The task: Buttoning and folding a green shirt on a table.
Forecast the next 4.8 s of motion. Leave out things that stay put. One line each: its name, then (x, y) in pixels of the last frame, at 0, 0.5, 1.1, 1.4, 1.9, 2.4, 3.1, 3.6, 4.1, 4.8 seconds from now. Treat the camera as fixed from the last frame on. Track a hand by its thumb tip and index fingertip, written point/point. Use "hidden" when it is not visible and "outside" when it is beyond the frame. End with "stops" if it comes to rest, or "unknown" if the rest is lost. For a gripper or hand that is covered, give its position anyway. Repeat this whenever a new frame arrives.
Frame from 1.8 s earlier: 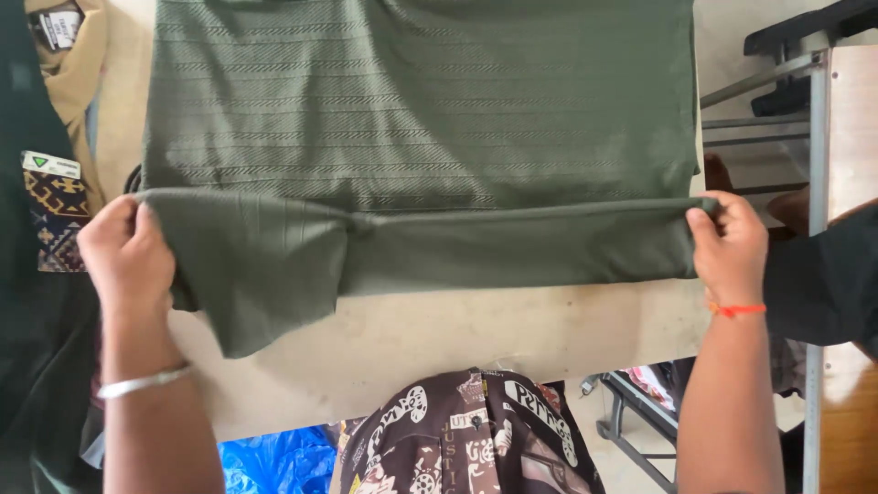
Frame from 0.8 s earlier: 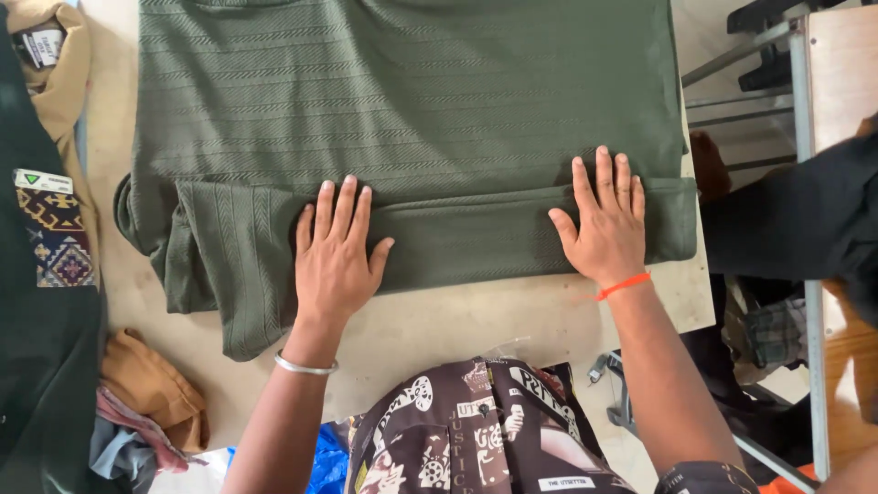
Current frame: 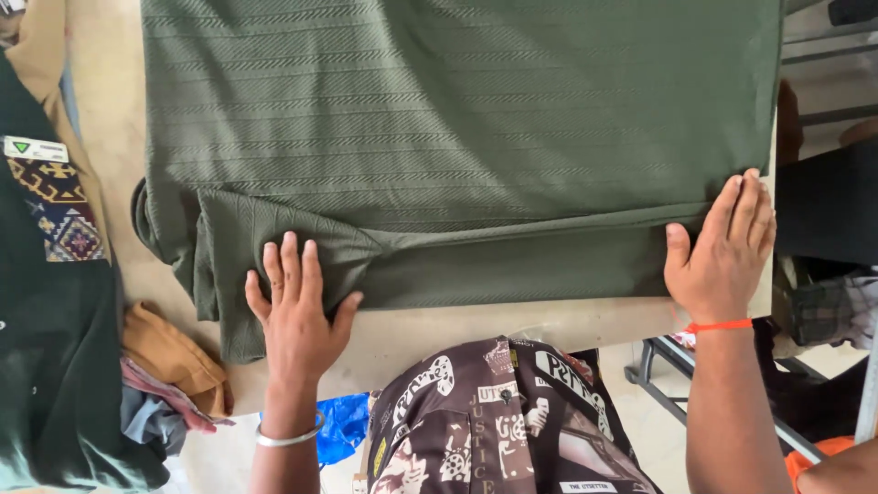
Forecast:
olive green textured shirt: (453, 137) (453, 142) (451, 126) (452, 133) (450, 132) (445, 132) (439, 131) (424, 148) (435, 165) (443, 141)
left hand: (355, 295)/(303, 246) (269, 334)/(278, 291) (335, 293)/(334, 271) (282, 225)/(267, 206) (288, 192)/(282, 196) (288, 179)/(283, 186) (347, 307)/(301, 210) (253, 418)/(259, 349) outside/(218, 462) (206, 161)/(209, 156)
right hand: (668, 223)/(737, 177) (562, 226)/(566, 187) (404, 310)/(384, 253) (402, 318)/(395, 288) (435, 266)/(433, 223) (465, 246)/(492, 153) (415, 220)/(403, 147) (471, 277)/(460, 196) (665, 312)/(659, 284) (684, 330)/(675, 308)

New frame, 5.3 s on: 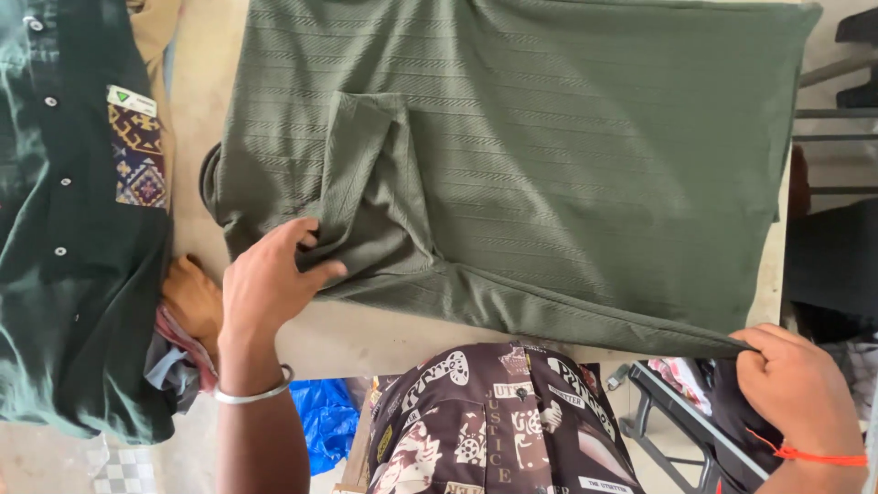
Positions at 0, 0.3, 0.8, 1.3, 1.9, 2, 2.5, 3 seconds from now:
left hand: (336, 256)/(309, 224) (295, 224)/(290, 219) (297, 225)/(286, 217) (278, 202)/(267, 191) (307, 222)/(262, 184) (303, 238)/(268, 213) (268, 275)/(259, 271) (338, 174)/(329, 160)
right hand: (751, 354)/(735, 337) (755, 353)/(726, 310) (454, 201)/(464, 178) (394, 138)/(400, 78) (425, 237)/(441, 161) (453, 262)/(454, 196) (451, 296)/(439, 279) (414, 180)/(430, 129)

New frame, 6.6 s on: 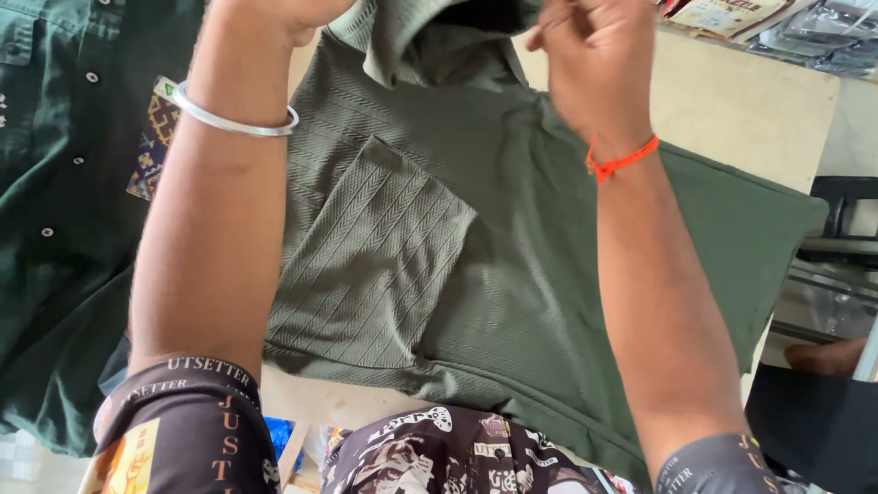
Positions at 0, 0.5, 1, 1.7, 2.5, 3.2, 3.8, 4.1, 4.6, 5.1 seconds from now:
right hand: (534, 21)/(539, 36) (524, 30)/(520, 33) (619, 56)/(594, 58) (485, 253)/(512, 216) (422, 273)/(436, 223) (512, 434)/(529, 393) (545, 427)/(575, 390) (592, 452)/(625, 409) outside/(656, 472) outside

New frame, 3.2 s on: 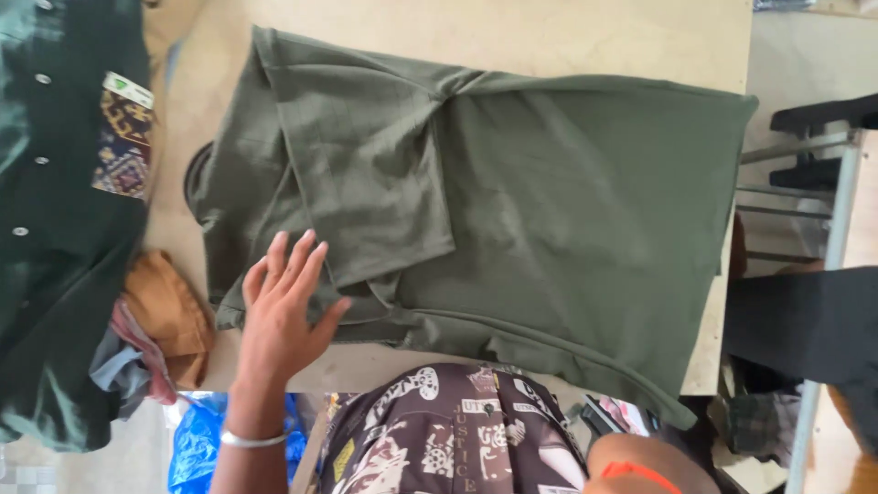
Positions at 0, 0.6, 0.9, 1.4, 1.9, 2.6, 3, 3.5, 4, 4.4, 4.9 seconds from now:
olive green textured shirt: (473, 213) (473, 213) (473, 213) (484, 210) (483, 215) (482, 219) (492, 217) (491, 217) (487, 223) (510, 204) (527, 201)
left hand: (342, 299)/(316, 245) (293, 335)/(286, 299) (261, 335)/(266, 309) (267, 341)/(267, 308) (262, 333)/(263, 320) (271, 327)/(283, 303) (261, 326)/(272, 304) (251, 329)/(266, 312) (216, 319)/(231, 297) (253, 201)/(266, 190) (320, 206)/(316, 169)
right hand: (487, 367)/(498, 327) (519, 357)/(542, 319) (570, 377)/(596, 333) (645, 411)/(635, 389) (694, 453)/(666, 427) (676, 386)/(702, 372) (660, 409)/(660, 376) (713, 405)/(697, 385) (757, 400)/(756, 401) (748, 323)/(740, 319) (751, 304)/(757, 292)

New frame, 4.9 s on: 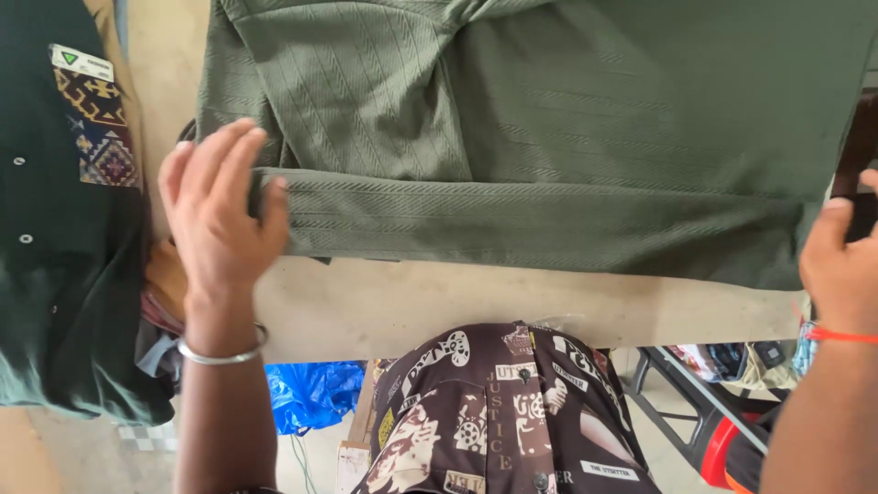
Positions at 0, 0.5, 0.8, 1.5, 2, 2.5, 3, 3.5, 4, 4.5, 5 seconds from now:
olive green textured shirt: (514, 134) (514, 134) (514, 134) (512, 134) (498, 177) (526, 158) (522, 162) (506, 151) (503, 161) (512, 161) (511, 208)
left hand: (285, 184)/(269, 145) (372, 192)/(339, 134) (446, 199)/(426, 130) (421, 170)/(394, 116) (404, 225)/(379, 173) (326, 36)/outside (311, 67)/(313, 44) (297, 47)/(295, 25) (289, 45)/(287, 33) (278, 44)/(274, 32) (243, 186)/(259, 186)
right hand: (817, 212)/(825, 196) (696, 203)/(742, 162) (657, 191)/(699, 142) (719, 173)/(770, 140) (687, 225)/(730, 192) (732, 16)/(759, 10) (695, 85)/(707, 61) (677, 87)/(681, 59) (712, 114)/(718, 71) (780, 82)/(792, 63) (783, 191)/(783, 193)

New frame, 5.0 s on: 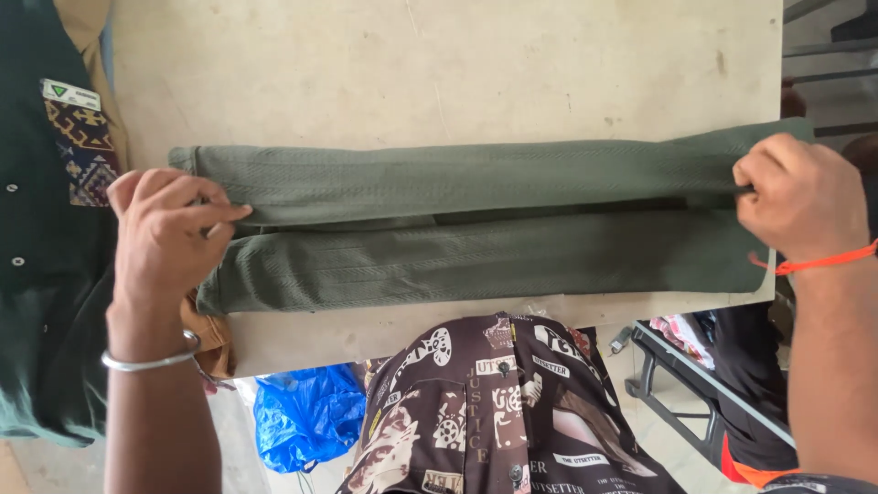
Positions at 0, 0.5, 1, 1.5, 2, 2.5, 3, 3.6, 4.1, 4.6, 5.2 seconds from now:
olive green textured shirt: (480, 220) (484, 225) (487, 228) (478, 163) (499, 100) (495, 93) (504, 89) (486, 98) (487, 96) (504, 99) (558, 111)
left hand: (228, 214)/(243, 213) (246, 243)/(256, 233) (409, 259)/(366, 210) (429, 146)/(411, 76) (447, 56)/outside (582, 178)/(611, 99) (604, 354)/(686, 306) (643, 315)/(677, 303) (617, 339)/(676, 307) (672, 311)/(708, 297) (619, 362)/(695, 339)
right hand: (753, 186)/(753, 187) (801, 216)/(778, 211) (685, 203)/(720, 163) (689, 253)/(739, 224) (734, 303)/(824, 307) (707, 307)/(743, 298) (747, 297)/(802, 249) (731, 311)/(709, 267) (718, 313)/(711, 284) (775, 295)/(761, 276) (802, 368)/(782, 339)

